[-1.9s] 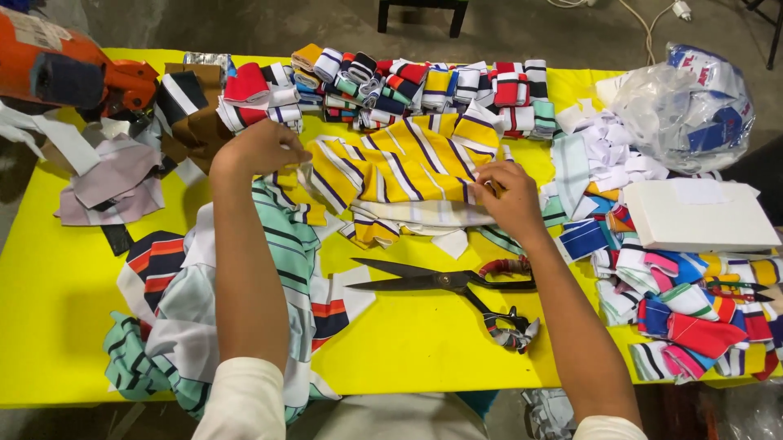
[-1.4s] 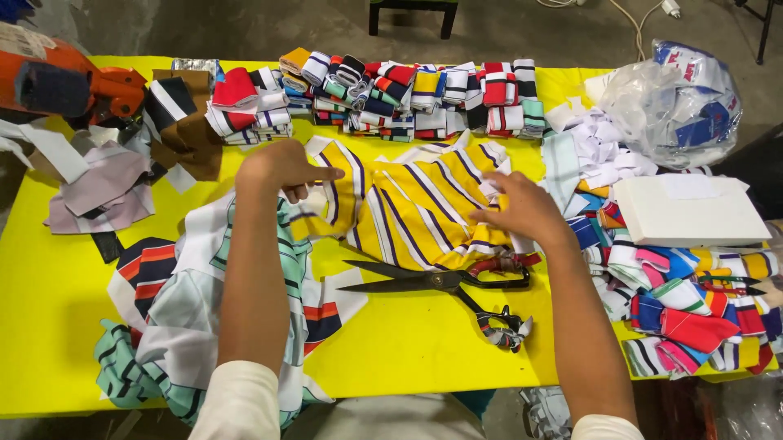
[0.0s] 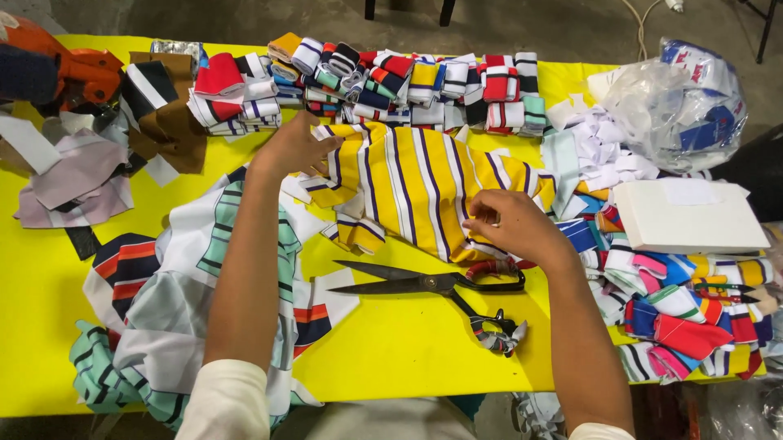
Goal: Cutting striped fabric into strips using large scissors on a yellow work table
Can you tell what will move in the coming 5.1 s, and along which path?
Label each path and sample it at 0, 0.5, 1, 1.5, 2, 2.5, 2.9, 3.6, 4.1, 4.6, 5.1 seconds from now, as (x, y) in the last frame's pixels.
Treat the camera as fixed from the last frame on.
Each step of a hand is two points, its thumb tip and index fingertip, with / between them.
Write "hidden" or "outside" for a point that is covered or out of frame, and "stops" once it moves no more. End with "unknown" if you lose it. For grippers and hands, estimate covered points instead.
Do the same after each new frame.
large black scissors with cloth-wrapped handles: (433, 284) (429, 285) (460, 244) (449, 193) (402, 165) (391, 152) (379, 155) (492, 112) (439, 116) (500, 88) (511, 80)
yellow fabric with white and purple stripes: (422, 193) (436, 188) (435, 187) (436, 198) (445, 202) (450, 194) (454, 197) (399, 187) (413, 190) (425, 190) (433, 200)
left hand: (338, 143)/(317, 124) (358, 146)/(356, 156) (382, 134)/(396, 121) (436, 185)/(448, 138) (438, 156)/(424, 151) (425, 130)/(409, 131) (404, 114)/(399, 118) (376, 104)/(380, 81) (409, 133)/(411, 114) (414, 136)/(409, 107) (432, 142)/(418, 188)
right hand: (469, 225)/(469, 220) (433, 301)/(421, 275) (452, 270)/(445, 246) (436, 222)/(430, 203) (438, 216)/(427, 188) (398, 237)/(382, 201) (371, 241)/(372, 188) (487, 206)/(470, 122) (424, 175)/(433, 147) (461, 166)/(488, 117) (463, 165)/(505, 115)

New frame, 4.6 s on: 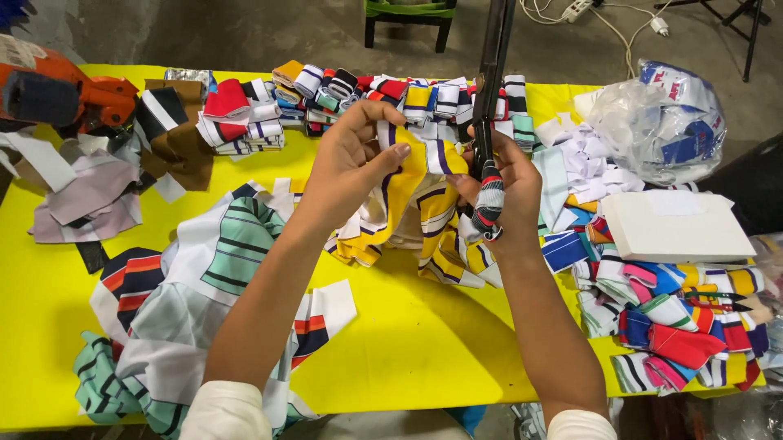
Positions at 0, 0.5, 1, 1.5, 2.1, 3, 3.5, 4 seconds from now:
large black scissors with cloth-wrapped handles: (485, 104) (495, 97) (506, 93) (511, 98) (515, 99) (471, 117) (457, 179) (389, 227)
yellow fabric with white and purple stripes: (416, 196) (425, 206) (427, 205) (432, 197) (435, 198) (395, 181) (399, 193) (418, 179)
left hand: (405, 147)/(400, 121) (423, 154)/(412, 198) (411, 143)/(425, 189) (411, 142)/(426, 141) (419, 157)/(429, 150) (341, 92)/(362, 105) (347, 107)/(360, 115) (325, 86)/(329, 82)
right hand: (450, 175)/(474, 130) (453, 175)/(490, 129) (456, 172)/(498, 124) (453, 166)/(500, 121) (455, 168)/(507, 124) (428, 188)/(451, 138) (465, 218)/(432, 213) (389, 274)/(385, 260)

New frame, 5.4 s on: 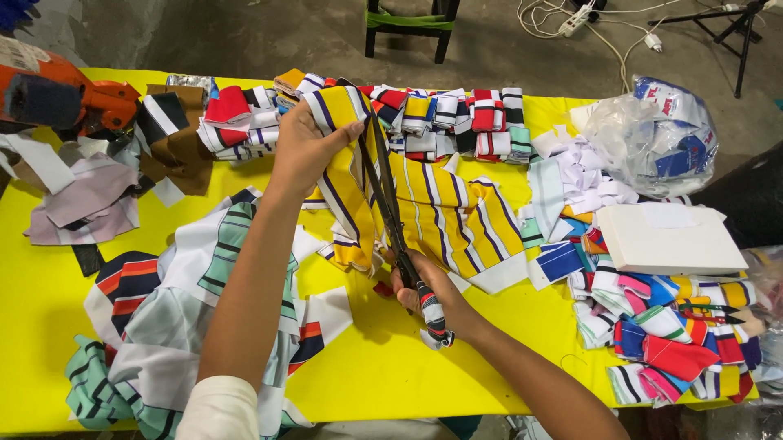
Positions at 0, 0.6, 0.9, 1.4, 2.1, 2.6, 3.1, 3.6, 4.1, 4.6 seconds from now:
large black scissors with cloth-wrapped handles: (395, 232) (409, 228) (411, 225) (403, 234) (403, 241) (405, 235) (408, 224) stops
yellow fabric with white and purple stripes: (416, 202) (430, 208) (436, 209) (429, 212) (426, 209) (419, 193) stops
left hand: (368, 124)/(346, 103) (401, 179)/(392, 123) (406, 198)/(411, 143) (374, 127)/(378, 158) (349, 115)/(349, 111) (363, 115)/(348, 88) (384, 156)/(369, 95) (399, 170)/(378, 99) (397, 175)/(380, 101) (396, 176)/(380, 101)
right hand: (384, 295)/(391, 275) (409, 256)/(395, 260) (417, 245)/(395, 256) (416, 274)/(392, 283) (403, 280)/(388, 252) (408, 294)/(390, 249) (400, 279)/(399, 244) (414, 271)/(407, 242) (401, 287)/(402, 250) (395, 279)/(402, 257)

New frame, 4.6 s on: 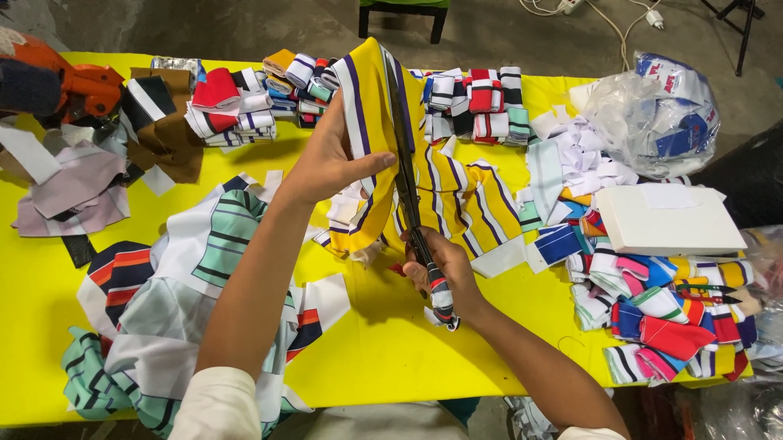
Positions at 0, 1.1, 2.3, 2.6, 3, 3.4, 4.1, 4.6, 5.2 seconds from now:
large black scissors with cloth-wrapped handles: (410, 205) (411, 206) (417, 297) stops
yellow fabric with white and purple stripes: (422, 174) (423, 172) (415, 210) (421, 201) (386, 176) (426, 166) (437, 190) stops
left hand: (393, 160)/(375, 81) (388, 161)/(377, 85) (401, 181)/(400, 180) (402, 145)/(399, 161) (330, 94)/(346, 93) (342, 111)/(344, 122) (338, 134)/(355, 158) (359, 139)/(343, 138) (367, 138)/(348, 147)
right hand: (394, 266)/(400, 243) (401, 265)/(402, 242) (459, 203)/(434, 182) (459, 209)/(454, 194) (440, 223)/(430, 204) (495, 203)/(503, 161) (532, 155)/(534, 138) (474, 318)/(466, 296) (463, 326)/(456, 293)

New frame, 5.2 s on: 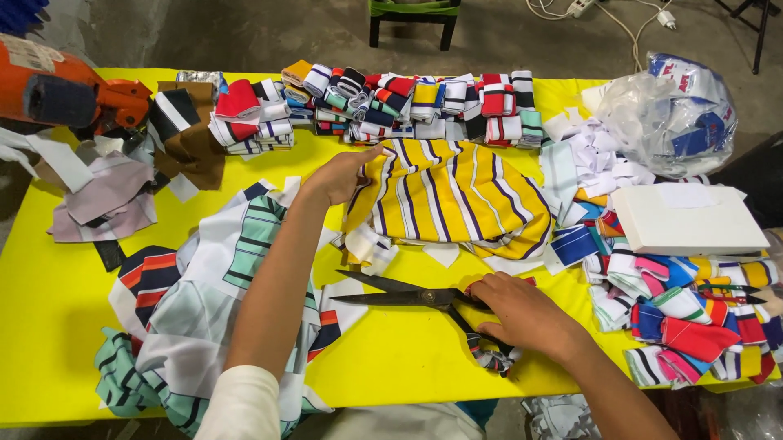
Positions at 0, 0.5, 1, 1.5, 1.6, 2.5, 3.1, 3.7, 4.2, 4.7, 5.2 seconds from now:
large black scissors with cloth-wrapped handles: (433, 297) (442, 290) (510, 226) (463, 299) (453, 304) (439, 287) (428, 250) (427, 240) stops
yellow fabric with white and purple stripes: (447, 196) (449, 198) (442, 190) (437, 171) (438, 166) (447, 174) (451, 167) stops
left hand: (382, 144)/(362, 153) (374, 142)/(373, 157) (379, 132)/(376, 118) (398, 140)/(374, 89) (398, 140)/(375, 90) (412, 172)/(373, 86) (412, 182)/(377, 84) (413, 196)/(402, 110) (413, 195)/(401, 117) (415, 196)/(396, 111) (414, 198)/(396, 109)
right hand: (480, 327)/(472, 295) (500, 286)/(484, 296) (539, 305)/(500, 275) (488, 336)/(468, 352) (497, 383)/(457, 358) (460, 363)/(427, 339) (446, 316)/(421, 300) (437, 270)/(424, 293) (433, 290)/(427, 294) (426, 303)/(429, 305) (429, 310)/(425, 307)

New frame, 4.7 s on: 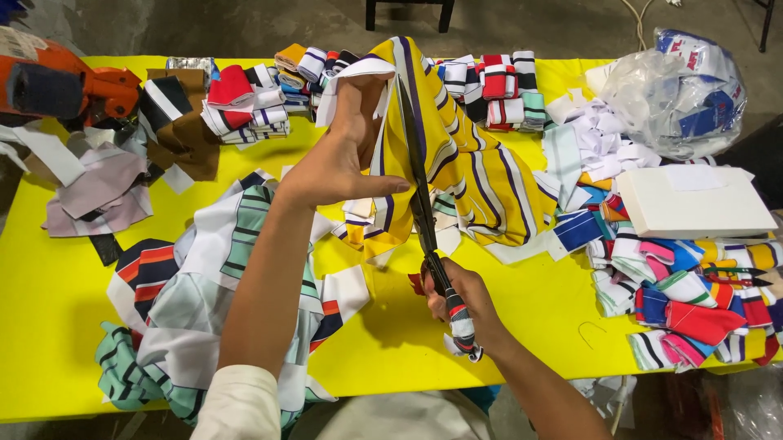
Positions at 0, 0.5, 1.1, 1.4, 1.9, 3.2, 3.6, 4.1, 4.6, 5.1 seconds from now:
large black scissors with cloth-wrapped handles: (423, 220) (424, 220) (423, 221) (423, 222) (459, 283) (433, 282) (433, 282) (433, 282) (430, 287) (435, 215)
yellow fabric with white and purple stripes: (450, 149) (451, 147) (450, 146) (452, 146) (429, 140) (451, 202) (417, 132) (426, 197) (427, 199) (449, 187)
left hand: (412, 177)/(391, 89) (411, 179)/(390, 87) (409, 184)/(385, 94) (412, 181)/(395, 90) (363, 159)/(339, 48) (403, 163)/(385, 131) (361, 96)/(350, 85) (342, 175)/(344, 173) (343, 176)/(346, 172) (374, 176)/(370, 152)
right hand: (425, 286)/(429, 289) (429, 293)/(425, 290) (425, 292)/(425, 291) (430, 282)/(424, 291) (478, 347)/(482, 288) (517, 190)/(489, 172) (485, 147)/(488, 134) (461, 280)/(456, 256) (433, 298)/(430, 278) (434, 231)/(436, 216)

